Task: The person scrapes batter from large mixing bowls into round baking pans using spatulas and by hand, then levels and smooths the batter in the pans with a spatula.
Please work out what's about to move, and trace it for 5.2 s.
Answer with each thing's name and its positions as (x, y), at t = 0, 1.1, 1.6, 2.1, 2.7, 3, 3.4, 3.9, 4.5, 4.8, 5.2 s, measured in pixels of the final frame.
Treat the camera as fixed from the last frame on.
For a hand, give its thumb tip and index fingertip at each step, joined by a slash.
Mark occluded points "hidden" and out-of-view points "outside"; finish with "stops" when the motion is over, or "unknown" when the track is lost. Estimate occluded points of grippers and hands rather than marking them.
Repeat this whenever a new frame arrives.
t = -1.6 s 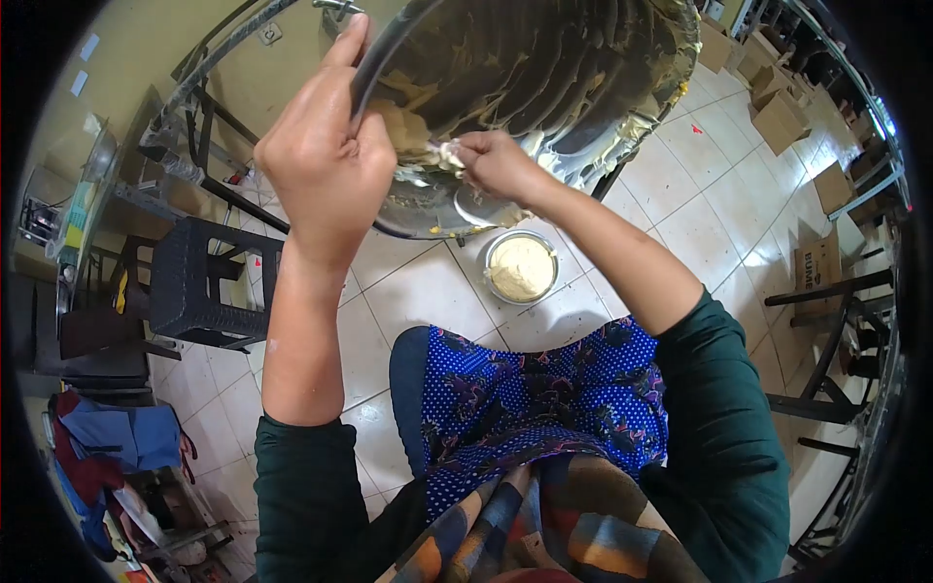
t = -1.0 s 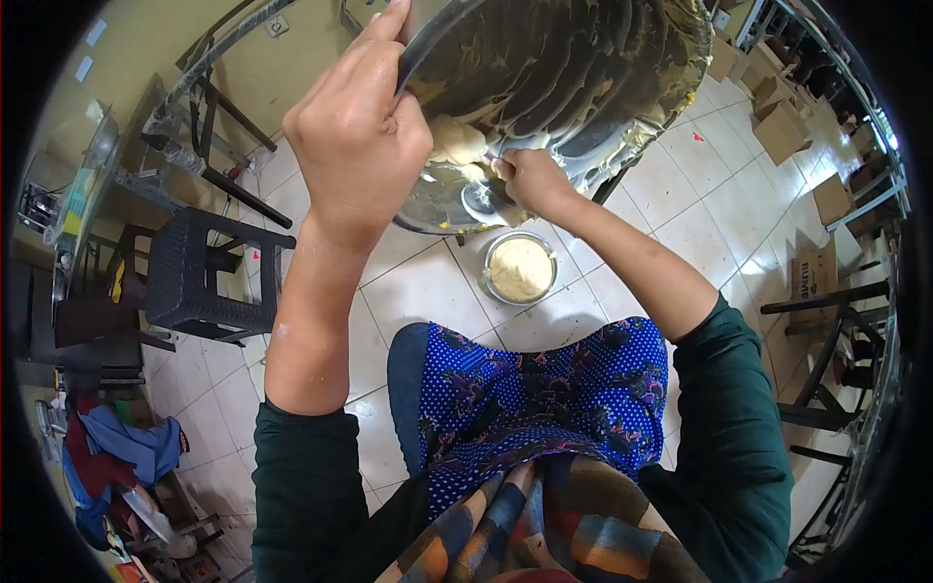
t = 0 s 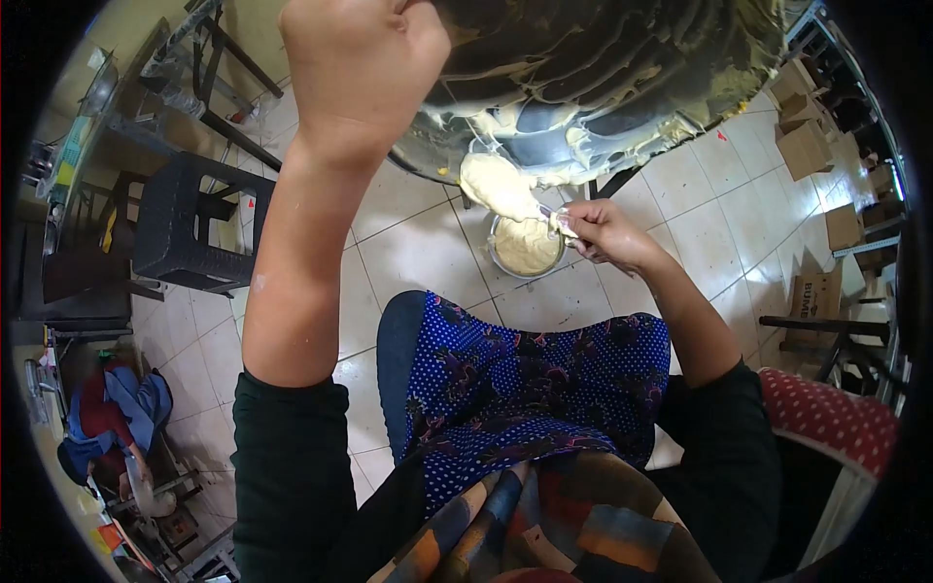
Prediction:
large steel mixing bowl: (576, 61) (568, 113) (562, 114) (564, 101) (568, 83) (576, 79) (581, 61) (602, 72) (618, 68) (614, 73) (627, 77)
purple-handled spatula: (554, 219) (558, 246) (559, 248) (558, 251) (606, 287) (648, 143) (654, 145) (529, 173) (529, 157) (639, 172) (594, 219)
left hand: outside (394, 22)/outside (384, 36)/outside unknown
right hand: (563, 220)/(563, 238) (568, 260)/(567, 257) (568, 258)/(567, 259) (565, 256)/(567, 260) (624, 287)/(609, 292) (659, 145)/(646, 154) (661, 158)/(661, 152) (540, 181)/(546, 189) (544, 159)/(550, 161) (642, 183)/(643, 189) (600, 235)/(605, 240)

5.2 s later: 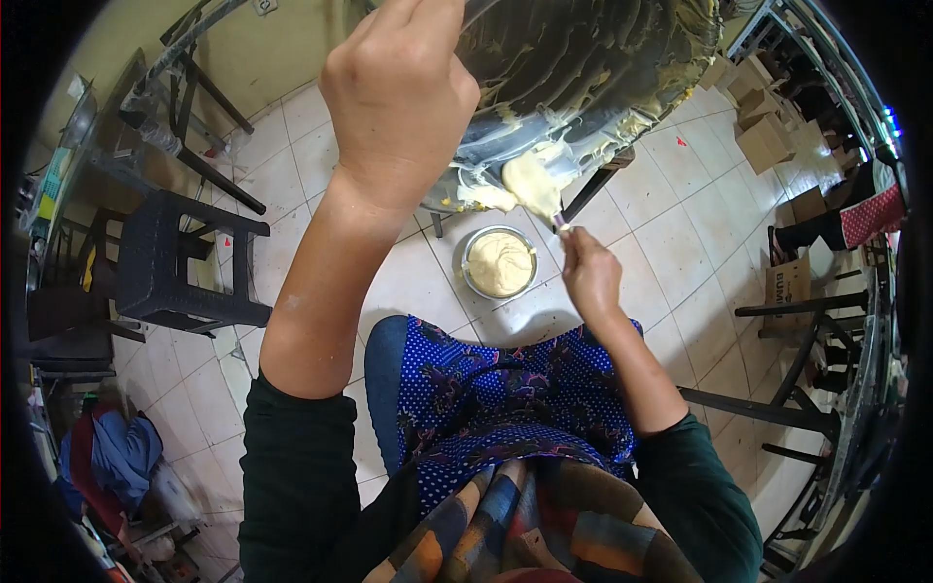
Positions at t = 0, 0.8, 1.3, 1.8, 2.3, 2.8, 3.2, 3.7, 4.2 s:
large steel mixing bowl: (569, 82) (564, 92) (559, 100) (561, 98) (556, 96) stops
purple-handled spatula: (560, 224) (586, 248) (553, 219) (564, 254) (675, 191) (673, 171) (623, 189) (616, 212) (574, 231)
left hand: (426, 31)/(448, 1) (418, 37)/outside (400, 40)/outside (396, 36)/outside (403, 22)/outside (393, 34)/outside (389, 35)/outside (384, 38)/outside (391, 36)/outside
right hand: (567, 239)/(572, 243) (590, 258)/(583, 263) (553, 236)/(555, 230) (584, 281)/(585, 274) (666, 190)/(665, 192) (648, 173)/(650, 174) (608, 198)/(608, 200) (618, 219)/(609, 213) (566, 234)/(561, 228)

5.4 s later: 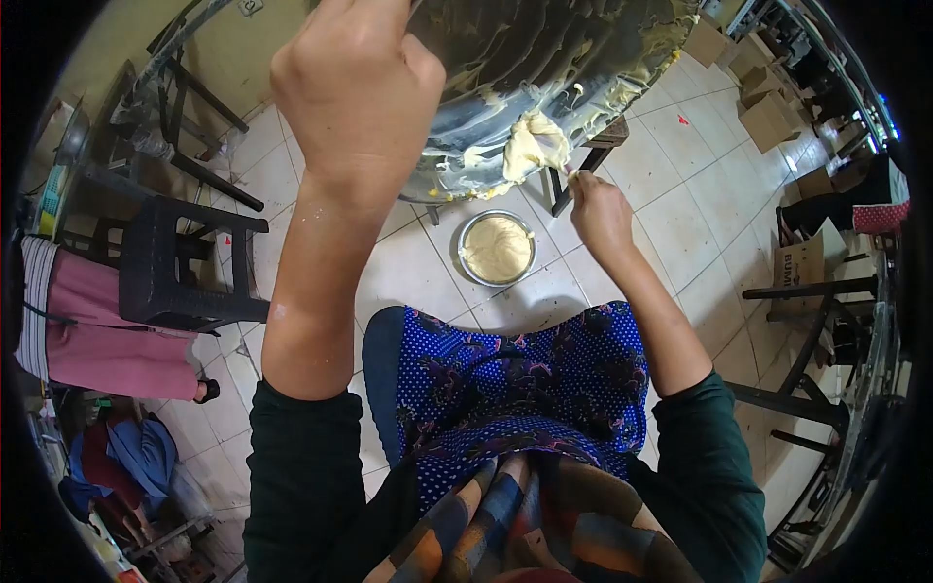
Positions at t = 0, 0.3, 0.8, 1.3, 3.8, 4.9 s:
large steel mixing bowl: (532, 76) (539, 78) (546, 73) (511, 80) hidden (580, 37)
purple-handled spatula: (566, 171) (537, 192) (515, 234) (532, 238) hidden (530, 230)
left hand: (373, 21)/outside (393, 11)/outside (379, 18)/outside (365, 17)/outside unknown
right hand: (581, 189)/(578, 186) (544, 203)/(548, 208) (519, 232)/(515, 249) (544, 249)/(542, 247) unknown

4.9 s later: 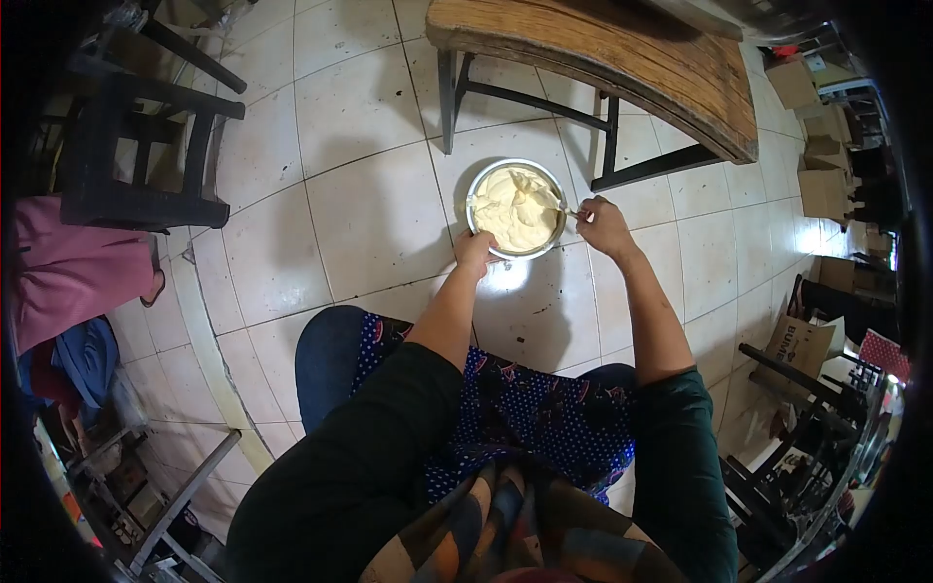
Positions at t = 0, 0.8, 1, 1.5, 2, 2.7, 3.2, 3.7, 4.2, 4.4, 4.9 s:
purple-handled spatula: (569, 213) (561, 227) (566, 258) outside hidden hidden hidden hidden hidden hidden hidden
small round metal pan of batter: (516, 208) (506, 222) (507, 241) (480, 428) hidden hidden outside outside outside stops
left hand: (495, 240)/(491, 230) (491, 258)/(491, 248) (488, 285)/(486, 270) (432, 502)/(432, 456) unknown
right hand: (583, 223)/(582, 219) (573, 239)/(573, 234) (581, 276)/(582, 271) outside unknown

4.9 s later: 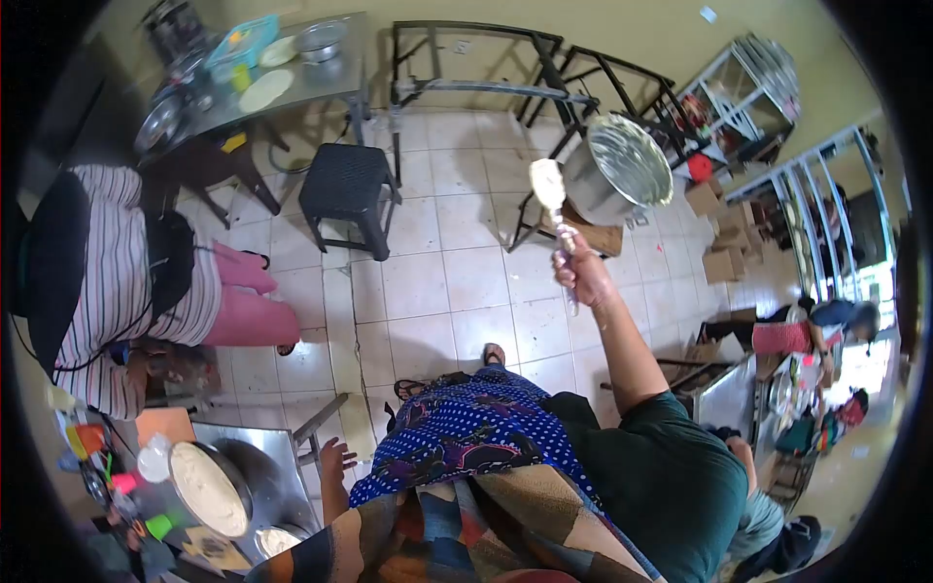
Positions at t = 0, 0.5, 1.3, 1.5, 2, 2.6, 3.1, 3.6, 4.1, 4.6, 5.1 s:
purple-handled spatula: (561, 233) (682, 246) (654, 197) (674, 201) (675, 207) (664, 223) (619, 308) (499, 219) (302, 140) (167, 95) (169, 87)
left hand: (348, 449)/(341, 439) (422, 378)/(412, 368) (589, 148)/(585, 150) (597, 147)/(593, 146) (589, 146)/(584, 148) (586, 146)/(581, 147) (425, 270)/(421, 270) (339, 327)/(339, 331) (180, 146)/(179, 141) (113, 146)/(110, 145) (101, 158)/(98, 160)
right hand: (565, 244)/(557, 234) (685, 252)/(681, 247) (657, 205)/(651, 199) (668, 208)/(664, 206) (679, 212)/(677, 213) (668, 226)/(660, 230) (628, 317)/(630, 320) (511, 226)/(515, 231) (312, 136)/(316, 142) (171, 94)/(170, 100) (172, 85)/(171, 90)

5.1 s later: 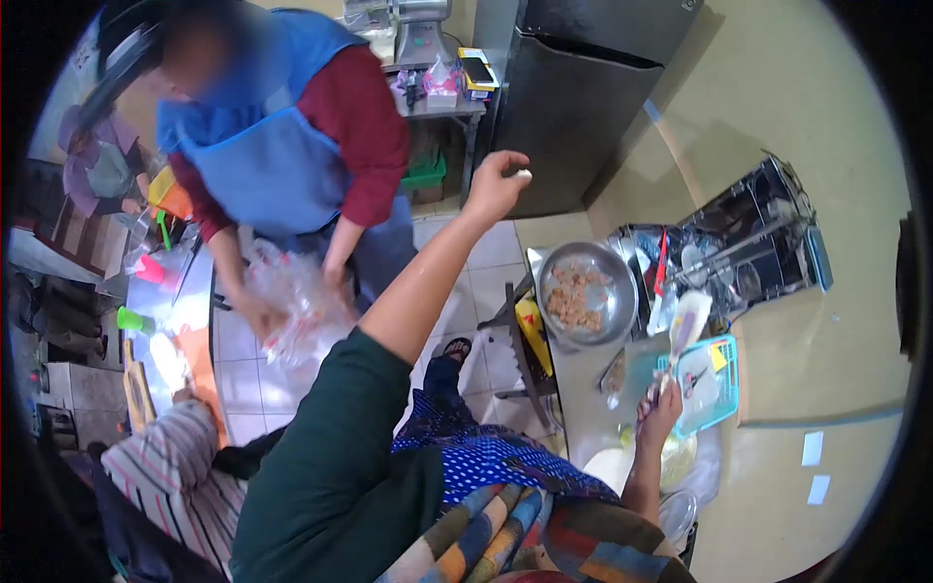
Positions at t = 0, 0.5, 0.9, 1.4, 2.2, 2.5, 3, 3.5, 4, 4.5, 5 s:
purple-handled spatula: (669, 367) (684, 315) (677, 330) (698, 508) outside outside outside outside outside outside outside
white tissue: (440, 73) (440, 73) (444, 61) (531, 52) (528, 570) outside outside outside outside outside outside
left hand: (526, 181)/(523, 165) (456, 79)/(449, 75) (456, 65)/(447, 59) (516, 54)/(531, 41) (535, 569)/(533, 574) outside outside outside outside outside outside
right hand: (670, 381)/(660, 376) (686, 320)/(678, 321) (680, 335)/(673, 334) (685, 517)/(681, 508) outside outside outside outside outside outside outside

